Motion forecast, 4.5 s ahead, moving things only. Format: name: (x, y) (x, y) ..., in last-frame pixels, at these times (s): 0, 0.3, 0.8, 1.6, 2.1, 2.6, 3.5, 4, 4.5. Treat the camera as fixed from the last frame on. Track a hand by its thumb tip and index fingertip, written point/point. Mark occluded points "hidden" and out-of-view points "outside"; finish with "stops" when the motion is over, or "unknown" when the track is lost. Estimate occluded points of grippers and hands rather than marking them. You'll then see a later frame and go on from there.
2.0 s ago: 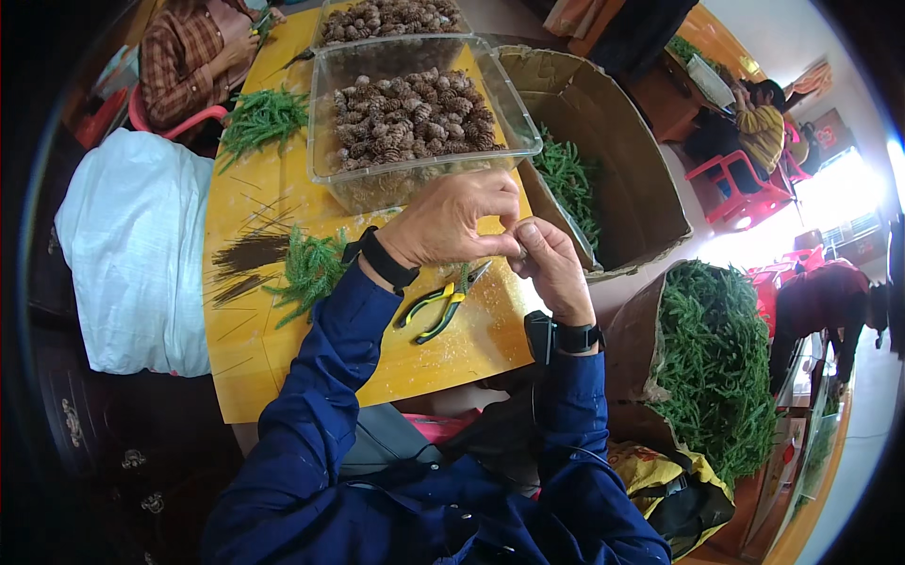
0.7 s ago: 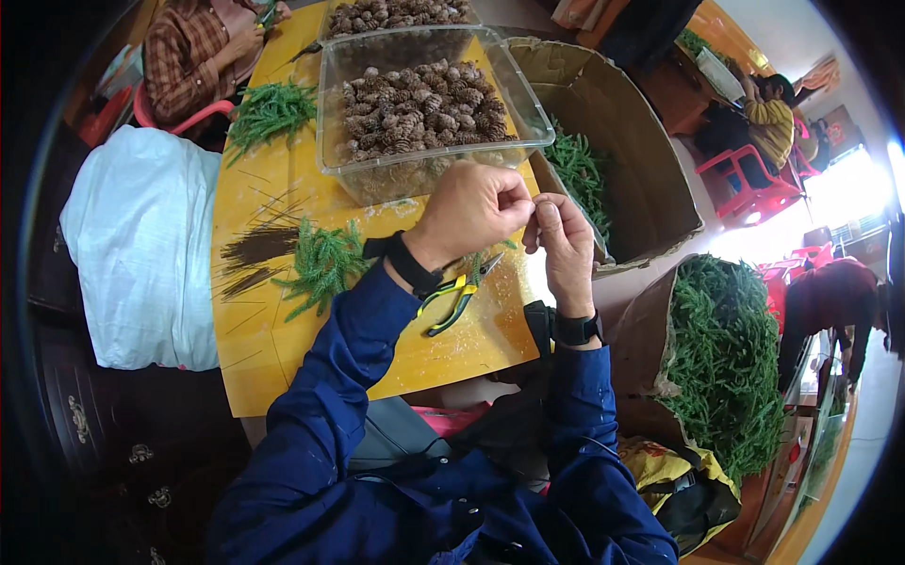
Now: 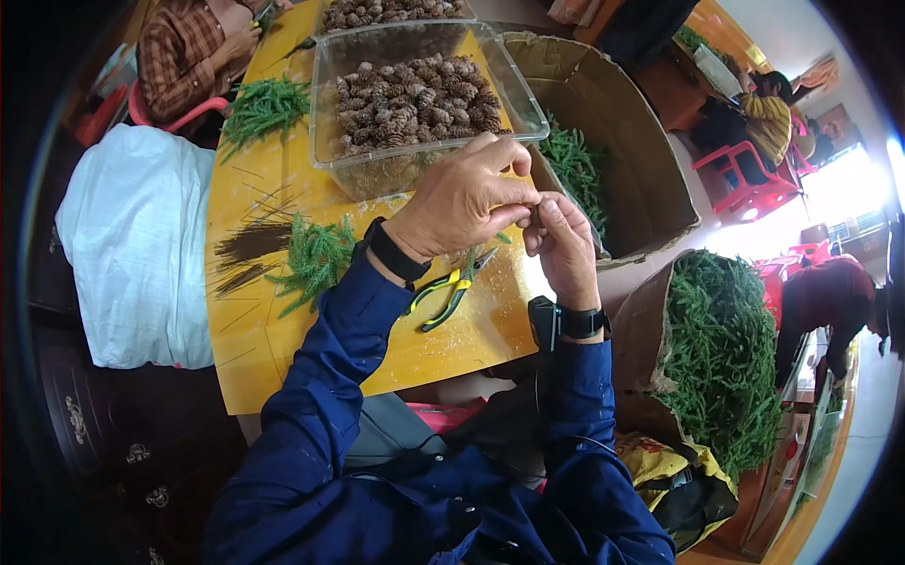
small brown pine cone on wire stem: (536, 218) (534, 221) (523, 231) (532, 225) (543, 220) (537, 223) (522, 222) hidden hidden
left hand: (524, 208)/(540, 193) (521, 217)/(528, 204) (512, 218)/(514, 220) (521, 210)/(526, 206) (518, 199)/(525, 193) (516, 204)/(519, 199) (510, 209)/(506, 207) (506, 211)/(504, 207) (492, 213)/(491, 209)
right hand: (551, 200)/(530, 203) (549, 203)/(525, 206) (536, 219)/(513, 226) (549, 212)/(531, 209) (557, 209)/(537, 204) (552, 209)/(532, 204) (527, 216)/(521, 216) (515, 223)/(519, 216) (503, 222)/(501, 216)

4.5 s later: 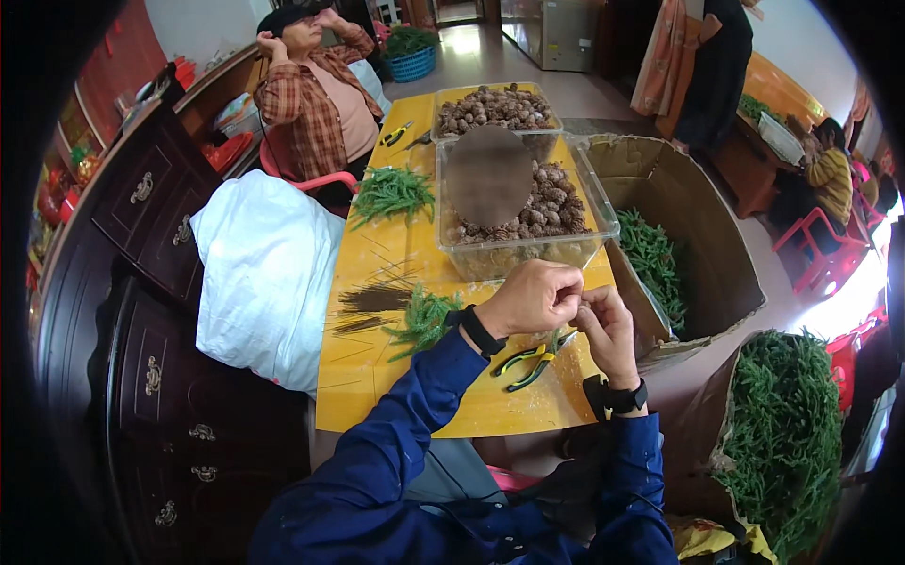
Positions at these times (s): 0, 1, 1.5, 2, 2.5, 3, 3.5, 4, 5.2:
small brown pine cone on wire stem: hidden hidden (569, 305) (574, 295) (575, 301) (572, 299) (597, 290) (623, 289) (614, 278)
green artificial pine sprig: hidden hidden hidden (566, 324) (566, 324) (566, 324) (566, 324) (566, 324) (588, 309)
left hand: (571, 298)/(570, 295) (567, 294)/(563, 298) (567, 289)/(566, 296) (564, 290)/(584, 274) (565, 293)/(579, 287) (560, 287)/(566, 283) (535, 216)/(538, 215) (548, 304)/(535, 296) (574, 286)/(573, 279)
right hand: (580, 306)/(580, 302) (574, 304)/(578, 300) (580, 296)/(582, 291) (590, 291)/(574, 288) (585, 294)/(573, 293) (581, 295)/(574, 291) (610, 285)/(593, 279) (632, 283)/(618, 272) (612, 279)/(614, 271)

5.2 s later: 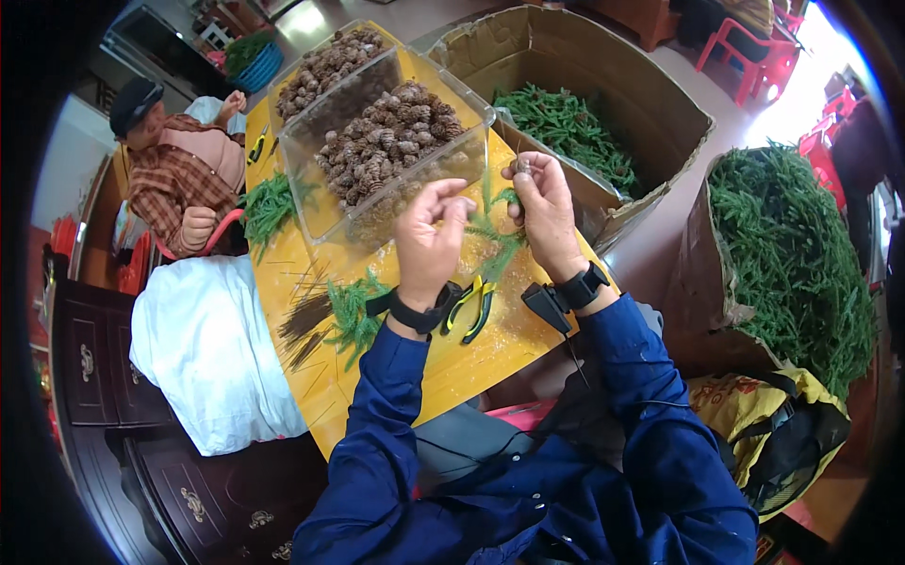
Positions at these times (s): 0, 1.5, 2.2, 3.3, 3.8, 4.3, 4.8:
small brown pine cone on wire stem: (520, 168) (525, 171) (540, 162) (524, 171) (521, 174) (491, 203) (512, 204)
green artificial pine sprig: (491, 226) (498, 214) (501, 196) (471, 182) (476, 204) (469, 217) (464, 216)
left hand: (474, 202)/(470, 193) (473, 202)/(481, 205) (500, 222)/(474, 176) (455, 196)/(407, 160) (456, 204)/(447, 190) (464, 205)/(450, 182) (443, 197)/(429, 180)
right hand: (518, 170)/(517, 160) (523, 173)/(523, 161) (535, 168)/(540, 153) (518, 182)/(519, 164) (529, 176)/(523, 159) (498, 206)/(499, 193) (514, 214)/(510, 204)

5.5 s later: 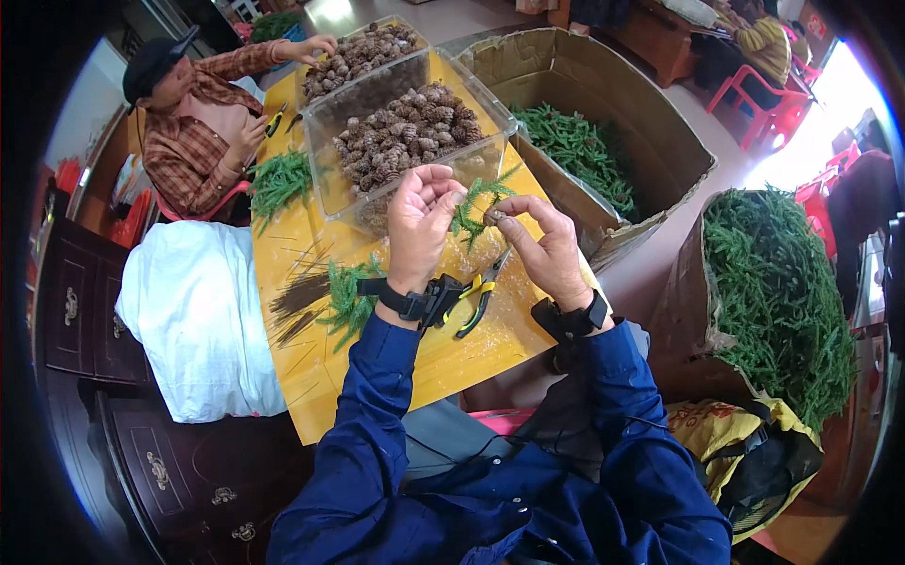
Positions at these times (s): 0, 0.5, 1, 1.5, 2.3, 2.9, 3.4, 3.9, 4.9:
green artificial pine sprig: (477, 209) (482, 207) (487, 204) (490, 215) (489, 214) (493, 219) (492, 219) (492, 225) (499, 233)
left hand: (456, 192)/(445, 170) (476, 199)/(458, 163) (479, 205)/(463, 166) (479, 215)/(472, 171) (472, 211)/(473, 203) (470, 216)/(470, 209) (476, 220)/(482, 205) (482, 221)/(488, 215) (485, 228)/(484, 223)

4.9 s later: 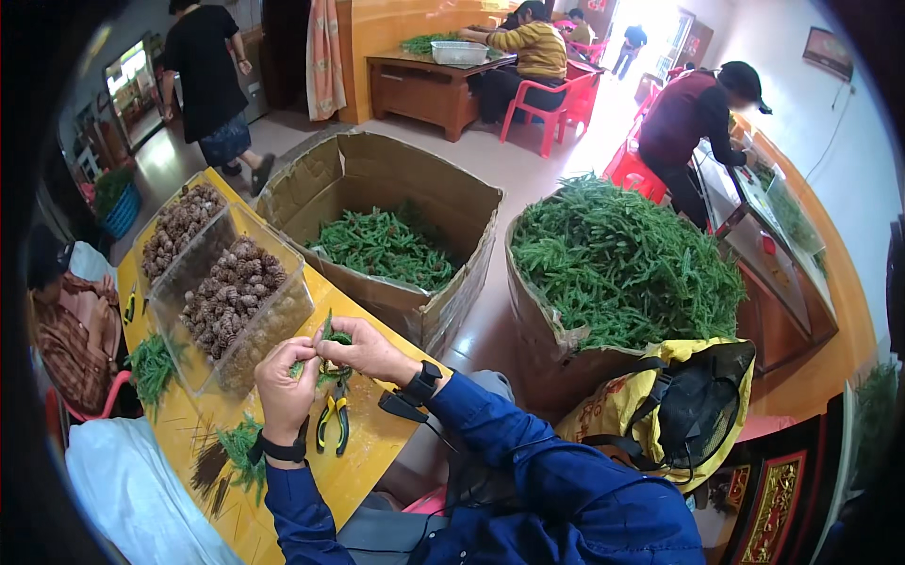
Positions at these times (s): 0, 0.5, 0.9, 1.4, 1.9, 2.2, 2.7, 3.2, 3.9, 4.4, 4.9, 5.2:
green artificial pine sprig: (327, 356) (331, 358) (336, 354) (329, 364) (335, 358) (337, 353) (340, 352) (343, 364) (334, 368) (332, 368) stops
left hand: (313, 356)/(310, 354) (317, 364)/(310, 358) (319, 358)/(314, 355) (319, 362)/(316, 362) (321, 357)/(318, 346) (325, 360)/(317, 341) (313, 352)/(303, 333) (317, 366)/(318, 357) (310, 376)/(308, 376) (307, 376)/(312, 378) (305, 375)/(300, 363) (299, 379)/(299, 366)
right hand: (317, 344)/(315, 347) (321, 349)/(320, 348) (329, 351)/(328, 345) (325, 358)/(329, 352) (327, 350)/(331, 347) (331, 347)/(334, 344) (327, 334)/(332, 333) (328, 356)/(330, 354) (323, 374)/(322, 366) (316, 374)/(318, 368) (317, 364)/(319, 358) (317, 365)/(319, 359)

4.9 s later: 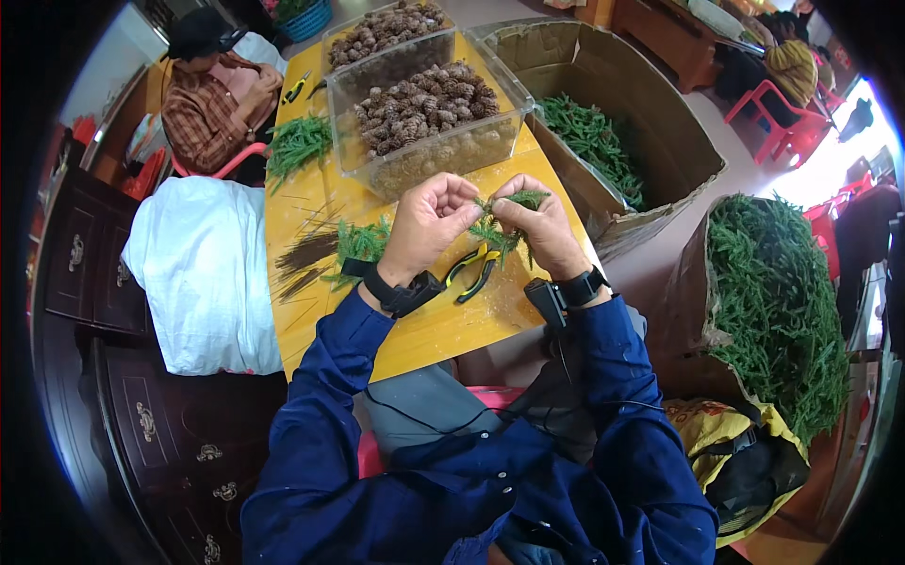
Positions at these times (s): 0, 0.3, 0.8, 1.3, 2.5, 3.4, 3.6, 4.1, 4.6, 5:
green artificial pine sprig: (505, 219) (505, 218) (505, 217) (509, 223) (506, 244) (499, 261) (490, 250) (496, 223) stops
left hand: (477, 208)/(478, 195) (470, 209)/(480, 196) (475, 212)/(478, 203) (475, 212)/(477, 210) (468, 249)/(487, 236) (468, 266)/(477, 257) (469, 245)/(467, 240) (468, 225)/(466, 217) (467, 217)/(467, 209) (475, 209)/(472, 215)
right hand: (496, 205)/(500, 200) (497, 206)/(500, 202) (499, 205)/(503, 199) (501, 205)/(503, 201) (498, 227)/(496, 224) (491, 250)/(487, 242) (478, 244)/(482, 235) (484, 221)/(490, 216) (490, 216)/(494, 207) (492, 214)/(498, 205)

